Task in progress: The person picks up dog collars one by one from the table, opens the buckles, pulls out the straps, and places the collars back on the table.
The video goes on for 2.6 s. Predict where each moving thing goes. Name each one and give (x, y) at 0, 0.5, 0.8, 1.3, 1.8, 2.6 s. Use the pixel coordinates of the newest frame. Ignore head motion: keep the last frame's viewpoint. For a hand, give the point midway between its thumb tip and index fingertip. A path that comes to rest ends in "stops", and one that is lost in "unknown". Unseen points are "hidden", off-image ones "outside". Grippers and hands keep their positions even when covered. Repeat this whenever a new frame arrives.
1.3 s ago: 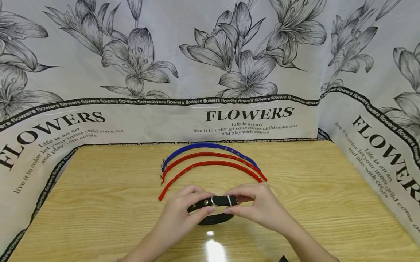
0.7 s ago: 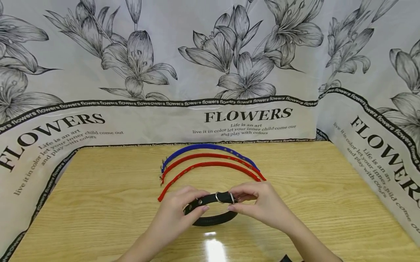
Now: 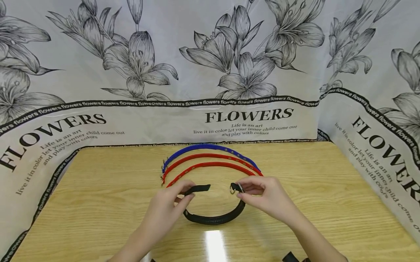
black dog collar: (215, 220) (214, 210) (212, 196) (212, 192) (214, 193) (212, 178)
left hand: (202, 191) (180, 181) (169, 183) (166, 190) (163, 206) (180, 204)
right hand: (242, 190) (258, 179) (267, 175) (270, 179) (273, 198) (265, 202)

